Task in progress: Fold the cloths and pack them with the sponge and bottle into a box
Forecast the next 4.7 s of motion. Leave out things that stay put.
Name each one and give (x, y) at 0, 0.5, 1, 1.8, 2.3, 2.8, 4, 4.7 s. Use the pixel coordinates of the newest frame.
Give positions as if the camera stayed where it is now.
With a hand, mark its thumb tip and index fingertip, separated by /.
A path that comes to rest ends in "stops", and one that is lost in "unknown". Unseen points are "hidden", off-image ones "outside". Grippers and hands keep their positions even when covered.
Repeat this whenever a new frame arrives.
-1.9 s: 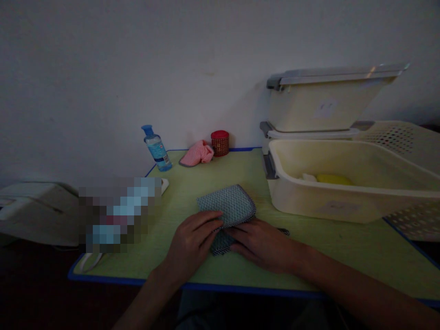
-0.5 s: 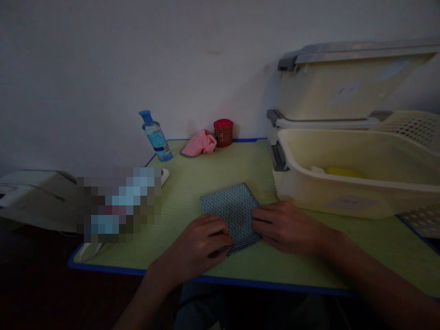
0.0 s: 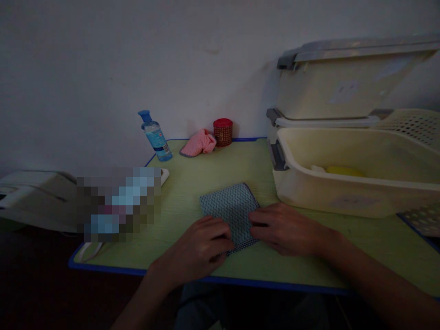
blue-grey patterned cloth: (232, 214) (232, 216) (234, 219) (231, 221) (232, 204) (232, 203) (231, 208) (227, 199)
left hand: (226, 242)/(231, 253) (221, 244)/(234, 254) (238, 214)/(232, 188) (240, 232)/(228, 196) (238, 218)/(234, 182) (235, 223)/(236, 181) (247, 232)/(251, 201) (239, 215)/(238, 218)
right hand: (260, 229)/(259, 237) (254, 232)/(260, 238) (239, 196)/(227, 184) (228, 208)/(224, 190) (234, 193)/(234, 178) (235, 195)/(235, 178) (250, 226)/(247, 227) (252, 214)/(251, 220)

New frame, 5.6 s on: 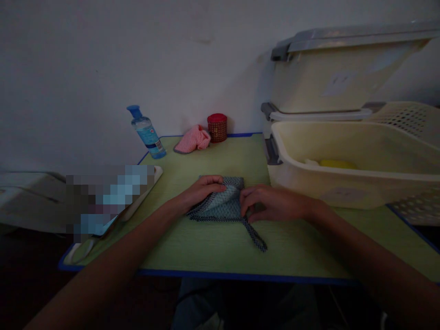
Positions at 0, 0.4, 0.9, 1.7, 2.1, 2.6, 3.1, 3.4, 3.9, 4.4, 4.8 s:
left hand: (228, 189)/(221, 190) (228, 190)/(221, 189) (228, 189)/(223, 189) (228, 189)/(221, 189) (228, 189)/(221, 189) (224, 179)/(218, 180) unknown
right hand: (248, 221)/(243, 222) (243, 215)/(244, 223) (243, 209)/(239, 216) (238, 214)/(242, 219) (237, 214)/(240, 218) (232, 214)/(223, 216) (231, 214)/(222, 215) (235, 215)/(236, 215) (243, 210)/(240, 212) stops

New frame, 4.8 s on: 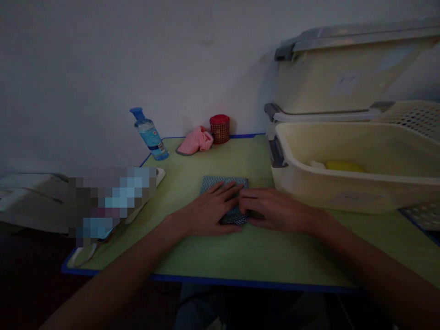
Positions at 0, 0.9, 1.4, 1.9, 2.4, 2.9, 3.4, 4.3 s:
blue-grey patterned cloth: (230, 206) (229, 204) (227, 201) (227, 201) (232, 182) (231, 201) (229, 220) (229, 226)
left hand: (241, 231)/(245, 202) (242, 233)/(248, 194) (237, 229)/(239, 182) unknown
right hand: (248, 217)/(246, 217) (249, 219)/(247, 225) (239, 224)/(236, 202) (245, 205)/(236, 203) (245, 189)/(238, 185) (250, 183)/(247, 188) (244, 192)/(249, 200) (243, 196)/(244, 197)

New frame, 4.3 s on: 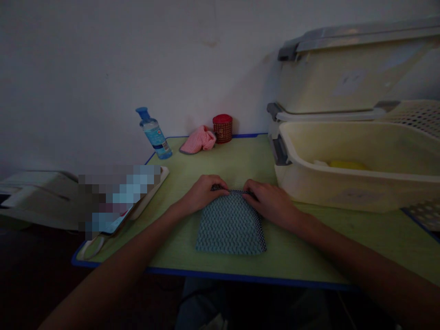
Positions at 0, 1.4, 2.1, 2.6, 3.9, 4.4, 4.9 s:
blue-grey patterned cloth: (231, 224) (232, 227) (241, 225) (236, 207) stops
left hand: (227, 191)/(228, 192) (227, 189)/(227, 194) (255, 240)/(248, 200) (254, 222)/(251, 191) (236, 229)/(234, 185) stops
right hand: (245, 194)/(247, 196) (245, 192)/(246, 194) (247, 192)/(246, 192) (237, 199)/(226, 185) (240, 244)/(231, 202) (241, 239)/(233, 205) (243, 236)/(234, 209)

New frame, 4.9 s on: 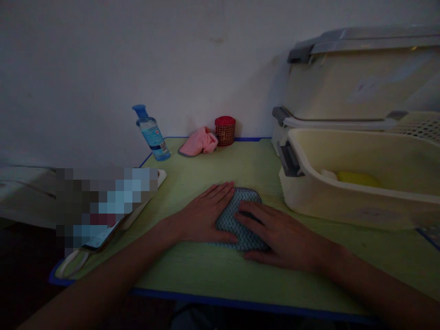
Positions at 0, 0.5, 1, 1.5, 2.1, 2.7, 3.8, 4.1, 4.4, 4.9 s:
blue-grey patterned cloth: (238, 220) (238, 216) (240, 206) (240, 200) (241, 218) (238, 217) (238, 215) (239, 215) (236, 214) (242, 216)
left hand: (238, 243)/(235, 191) (237, 240)/(238, 196) (229, 225)/(237, 212) (218, 204)/(232, 206) (229, 209)/(221, 218) (229, 207)/(222, 212) (223, 197)/(222, 200) (221, 195)/(225, 196) (223, 196)/(227, 201) (244, 222)/(242, 199)
right hand: (246, 253)/(236, 220) (255, 240)/(236, 225) (265, 223)/(242, 213) (257, 221)/(251, 220) (257, 209)/(259, 215) (255, 206)/(249, 206) (258, 205)/(254, 208) (257, 204)/(251, 203) (251, 215)/(242, 201) (242, 229)/(239, 201)

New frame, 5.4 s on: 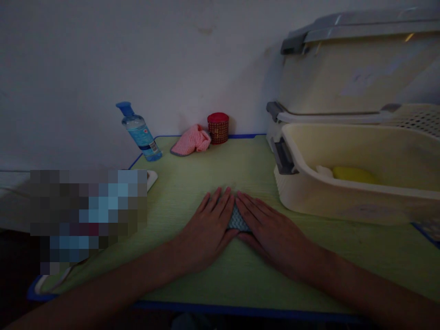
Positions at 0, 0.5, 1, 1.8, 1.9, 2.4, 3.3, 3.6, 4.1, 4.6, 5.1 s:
blue-grey patterned cloth: (236, 216) (237, 217) (241, 215) (245, 230) (249, 223) (250, 222) (254, 226) (251, 225) (238, 207) (237, 208) (241, 222)
left hand: (238, 229)/(236, 199) (237, 230)/(235, 198) (232, 223)/(240, 202) (265, 254)/(265, 230) (265, 259)/(269, 234) (269, 266)/(269, 232) (251, 228)/(252, 225) (246, 224)/(247, 223) (234, 207)/(238, 205) (232, 208)/(235, 200) (230, 211)/(237, 217)
right hand: (238, 232)/(235, 202) (253, 226)/(234, 200) (255, 215)/(244, 204) (238, 219)/(219, 210) (240, 208)/(222, 203) (242, 224)/(228, 202) (244, 218)/(222, 199) (241, 222)/(226, 207) (244, 207)/(242, 212) (242, 209)/(247, 213) (251, 211)/(249, 216)

